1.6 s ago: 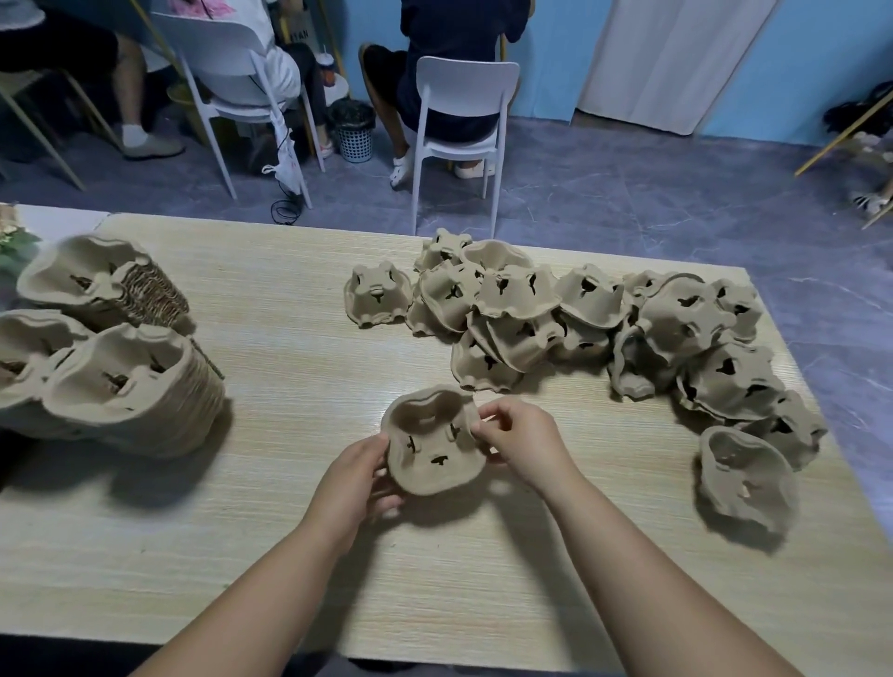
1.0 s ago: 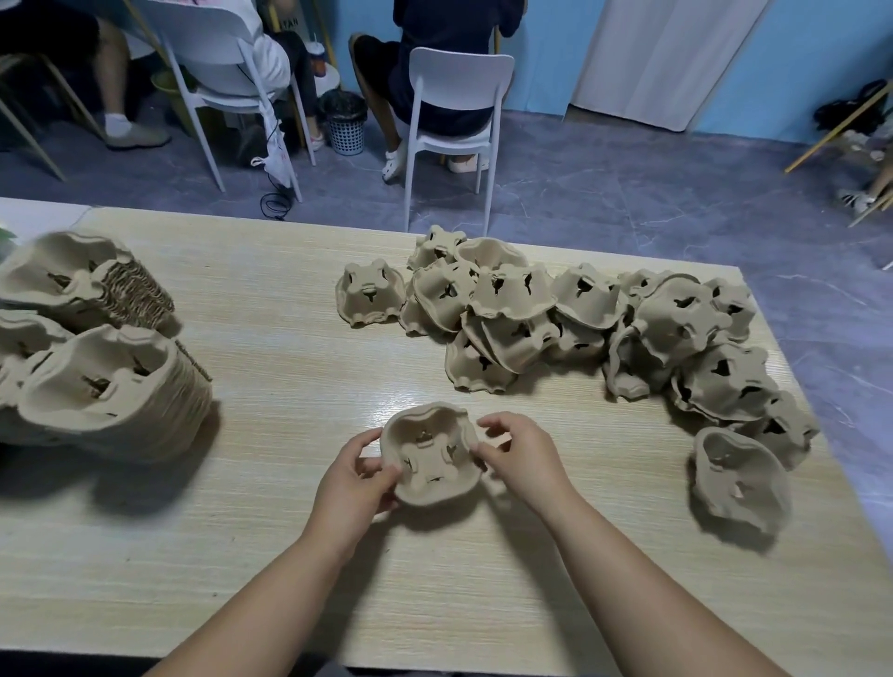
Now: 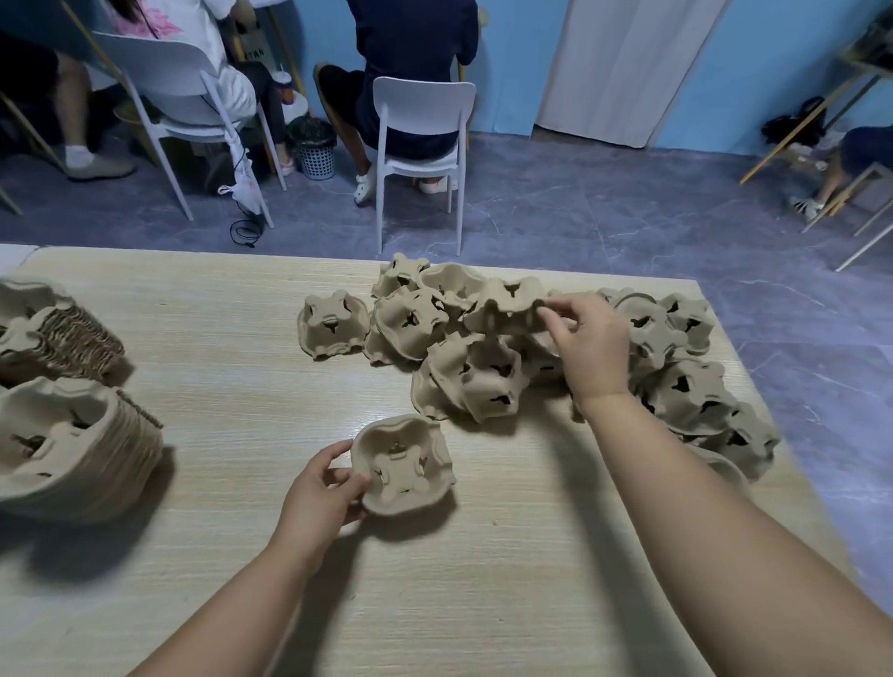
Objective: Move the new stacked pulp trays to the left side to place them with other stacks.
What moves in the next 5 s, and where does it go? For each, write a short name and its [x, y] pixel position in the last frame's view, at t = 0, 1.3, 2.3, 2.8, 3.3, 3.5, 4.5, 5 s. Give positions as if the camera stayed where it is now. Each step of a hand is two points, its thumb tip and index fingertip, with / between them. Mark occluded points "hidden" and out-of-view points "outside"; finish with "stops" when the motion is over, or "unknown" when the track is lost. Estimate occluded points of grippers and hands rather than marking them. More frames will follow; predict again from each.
small stack of pulp trays: [402, 465] [332, 520] [337, 520] [389, 490] [397, 491] [378, 499] [400, 492] [401, 492]
brown pulp cup tray: [507, 306] [354, 506] hidden hidden hidden hidden hidden hidden
brown pulp cup tray: [488, 375] [488, 375] [415, 463] [503, 471] [514, 449] [435, 488] [396, 493] [397, 492]
left hand: [366, 475]/[360, 443] [289, 540]/[291, 501] [292, 532]/[282, 496] [347, 493]/[337, 458] [344, 479]/[354, 457] [331, 467]/[356, 461] [361, 495]/[359, 463] [364, 494]/[362, 458]
right hand: [543, 310]/[547, 307] [403, 521]/[410, 532] [419, 445]/[447, 416] [527, 463]/[533, 455] [547, 437]/[538, 412] [461, 437]/[437, 417] [436, 442]/[432, 424] [445, 477]/[454, 471]

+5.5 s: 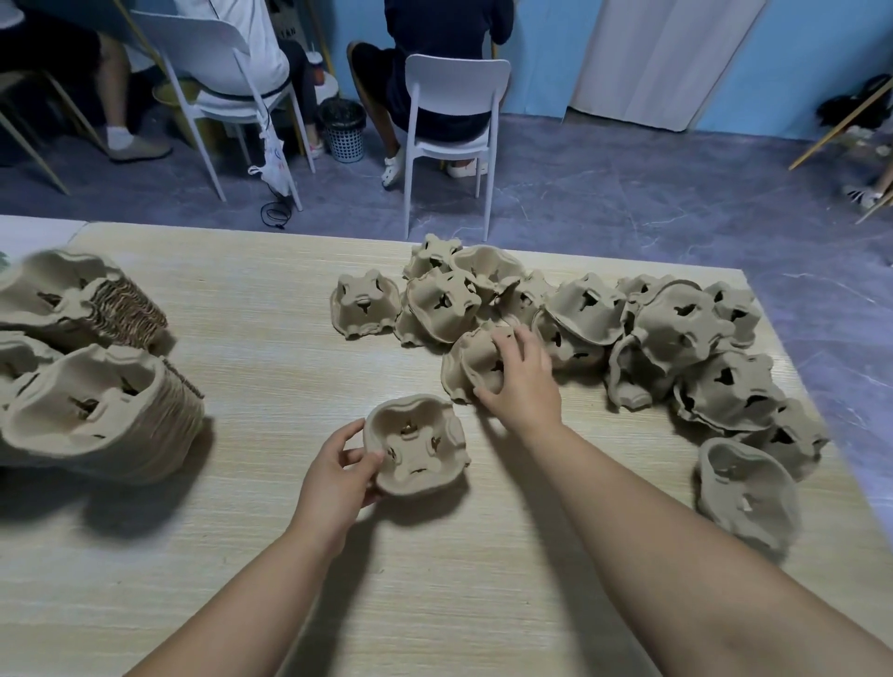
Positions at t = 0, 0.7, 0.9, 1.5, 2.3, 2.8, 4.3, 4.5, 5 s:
small stack of pulp trays: [414, 445] [428, 451] [450, 458] [465, 464] [467, 467] [447, 468] [439, 475] [457, 473] [458, 467]
brown pulp cup tray: [490, 356] [554, 422] [582, 482] [596, 450] [468, 463] hidden hidden hidden hidden
brown pulp cup tray: [458, 374] [458, 374] [458, 374] [458, 374] [458, 374] [479, 375] [486, 466] [466, 463] [459, 462]
left hand: [381, 450]/[373, 420] [396, 456]/[388, 425] [417, 460]/[410, 429] [426, 461]/[427, 433] [430, 463]/[429, 437] [406, 466]/[401, 437] [395, 450]/[424, 438] [398, 446]/[423, 441] [415, 456]/[423, 442]
right hand: [476, 381]/[495, 329] [560, 424]/[566, 427] [639, 474]/[626, 476] [648, 452]/[644, 451] [503, 395]/[509, 380] [484, 378]/[485, 334] [528, 456]/[525, 457] [509, 452]/[510, 458] [500, 454]/[505, 458]

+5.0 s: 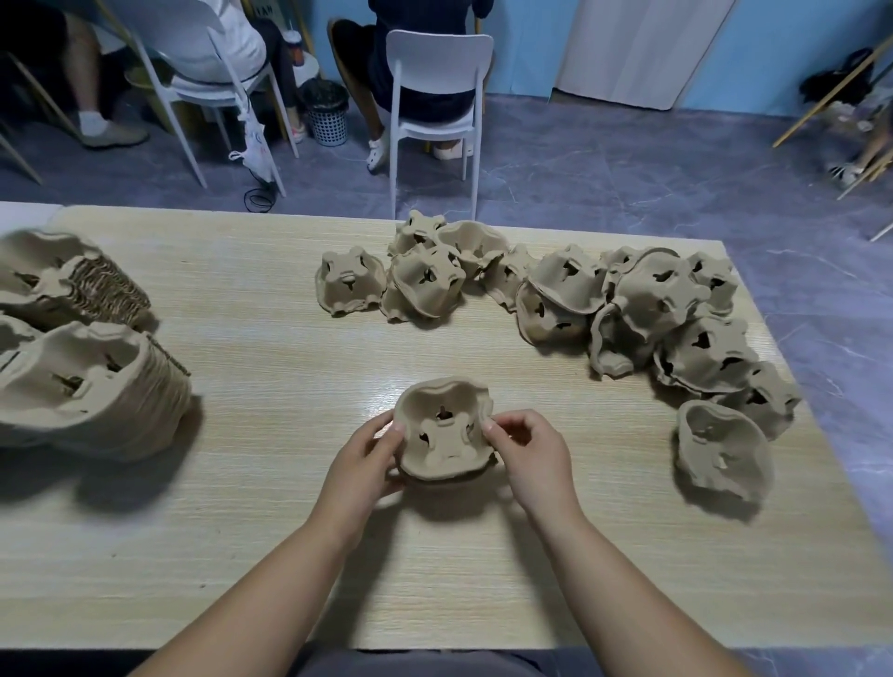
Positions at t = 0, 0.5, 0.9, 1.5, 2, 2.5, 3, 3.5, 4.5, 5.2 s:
small stack of pulp trays: [444, 433] [417, 408] [382, 363] [374, 372] [373, 372] [373, 389] [372, 380] [376, 385] [373, 380] [363, 380]
brown pulp cup tray: [444, 427] [417, 405] hidden hidden hidden hidden hidden hidden hidden hidden
brown pulp cup tray: [428, 279] [428, 279] [427, 276] [428, 270] [477, 290] [384, 363] [371, 375] [375, 380] [373, 375] [363, 378]
left hand: [402, 424]/[409, 410] [386, 417]/[378, 382] [352, 375]/[340, 344] [338, 383]/[330, 353] [338, 385]/[331, 353] [333, 383]/[333, 362] [323, 377]/[337, 364] [325, 380]/[335, 366] [313, 373]/[340, 371] [332, 388]/[322, 361]
right hand: [485, 419]/[489, 422] [452, 399]/[460, 392] [428, 310]/[454, 277] [423, 300]/[443, 259] [517, 302]/[516, 299] [425, 372]/[425, 382] [408, 373]/[421, 369] [371, 350]/[371, 328] [406, 374]/[412, 371] [401, 375]/[405, 359]

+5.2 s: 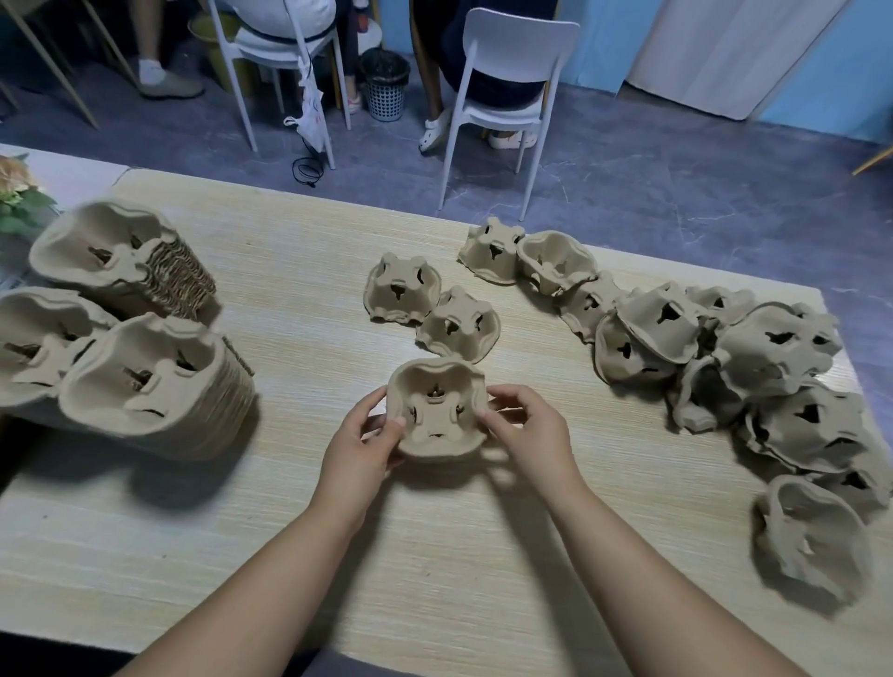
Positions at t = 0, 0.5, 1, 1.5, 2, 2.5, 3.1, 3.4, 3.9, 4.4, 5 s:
brown pulp cup tray: [458, 325] [450, 325] [506, 399] [515, 412] [467, 411] [436, 405] hidden hidden hidden hidden hidden
brown pulp cup tray: [402, 289] [402, 289] [402, 289] [402, 289] [402, 289] [402, 289] [402, 289] [436, 329] [532, 388] [551, 418] [452, 402]
left hand: [403, 413]/[394, 381] [391, 415]/[386, 385] [395, 417]/[388, 383] [401, 424]/[391, 389] [388, 411]/[398, 391] [402, 413]/[400, 392] [408, 431]/[393, 385] [407, 434]/[392, 389] [409, 428]/[395, 385] [412, 429]/[397, 384] [381, 396]/[403, 381]
right hand: [476, 409]/[484, 392] [449, 345]/[470, 305] [532, 397]/[512, 412] [541, 403]/[546, 404] [504, 403]/[507, 398] [476, 404]/[481, 378] [470, 349]/[490, 323] [435, 350]/[452, 301] [560, 398]/[540, 405] [570, 427]/[591, 417] [483, 396]/[495, 363]

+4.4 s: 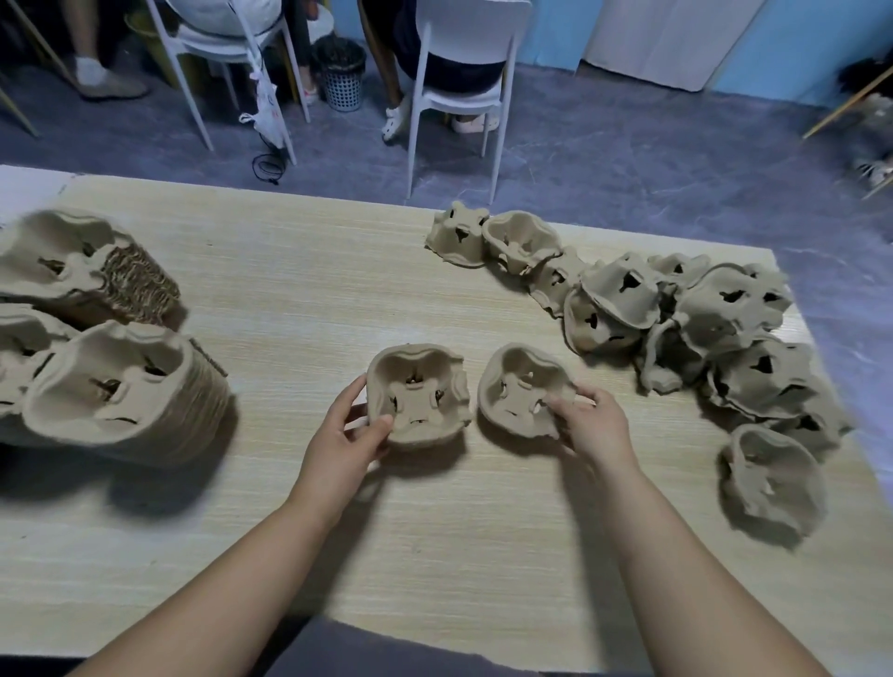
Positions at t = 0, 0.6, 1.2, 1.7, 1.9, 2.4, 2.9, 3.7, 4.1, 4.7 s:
small stack of pulp trays: [417, 395] [415, 395] [433, 391] [535, 395] [536, 396] [536, 396] [533, 399] [446, 429] [450, 433] [442, 429]
brown pulp cup tray: [526, 391] [426, 383] [433, 386] hidden hidden hidden hidden hidden hidden hidden
brown pulp cup tray: [622, 290] [622, 290] [622, 290] [622, 290] [624, 289] [658, 269] [701, 431] [547, 510] [534, 507] [529, 416]
left hand: [390, 413]/[372, 371] [357, 384]/[377, 367] [405, 407]/[392, 367] [505, 401]/[495, 358] [505, 402]/[494, 359] [504, 404]/[495, 362] [505, 409]/[491, 366] [416, 451]/[397, 406] [420, 450]/[402, 408] [403, 436]/[403, 402]
right hand: [545, 398]/[564, 387] [458, 375]/[467, 343] [468, 392]/[480, 350] [601, 371]/[606, 349] [623, 333]/[638, 318] [673, 310]/[678, 311] [691, 476]/[694, 474] [556, 559]/[554, 556] [577, 486]/[589, 470] [574, 439]/[569, 446]

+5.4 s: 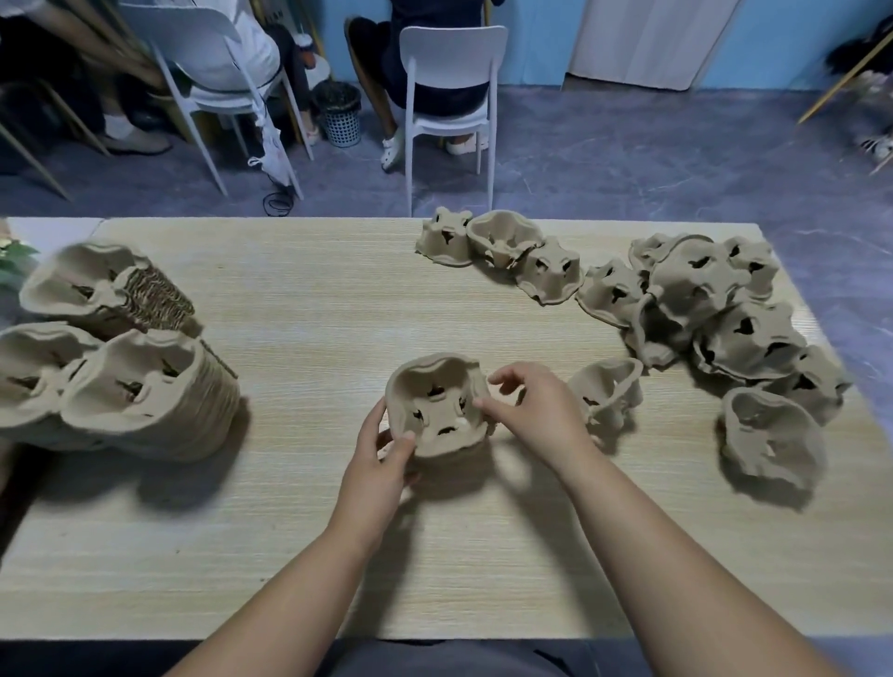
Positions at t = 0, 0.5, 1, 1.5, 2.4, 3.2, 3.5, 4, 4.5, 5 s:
small stack of pulp trays: [438, 408] [474, 394] [503, 392] [524, 383] [527, 383] [683, 427] [690, 430] [686, 432] [699, 438] [713, 428]
brown pulp cup tray: [607, 395] [637, 402] [637, 406] [639, 414] [533, 374] [693, 424] hidden hidden hidden hidden
brown pulp cup tray: [773, 437] [773, 437] [773, 437] [773, 437] [773, 437] [773, 437] [762, 433] [771, 445] [729, 430] [684, 414]
left hand: [412, 428]/[392, 391] [450, 413]/[424, 371] [474, 407]/[454, 364] [494, 398]/[476, 355] [502, 380]/[494, 354] [658, 433]/[644, 386] [654, 435]/[639, 391] [654, 436]/[641, 395] [652, 407]/[687, 402] [663, 402]/[674, 400]
right hand: [476, 394]/[488, 383] [598, 428]/[593, 412] [656, 471]/[634, 452] [657, 437]/[655, 447] [557, 346]/[560, 335] [718, 441]/[713, 415] [805, 440]/[803, 434] [846, 464]/[853, 471] [811, 401]/[831, 401] [756, 382]/[764, 387]

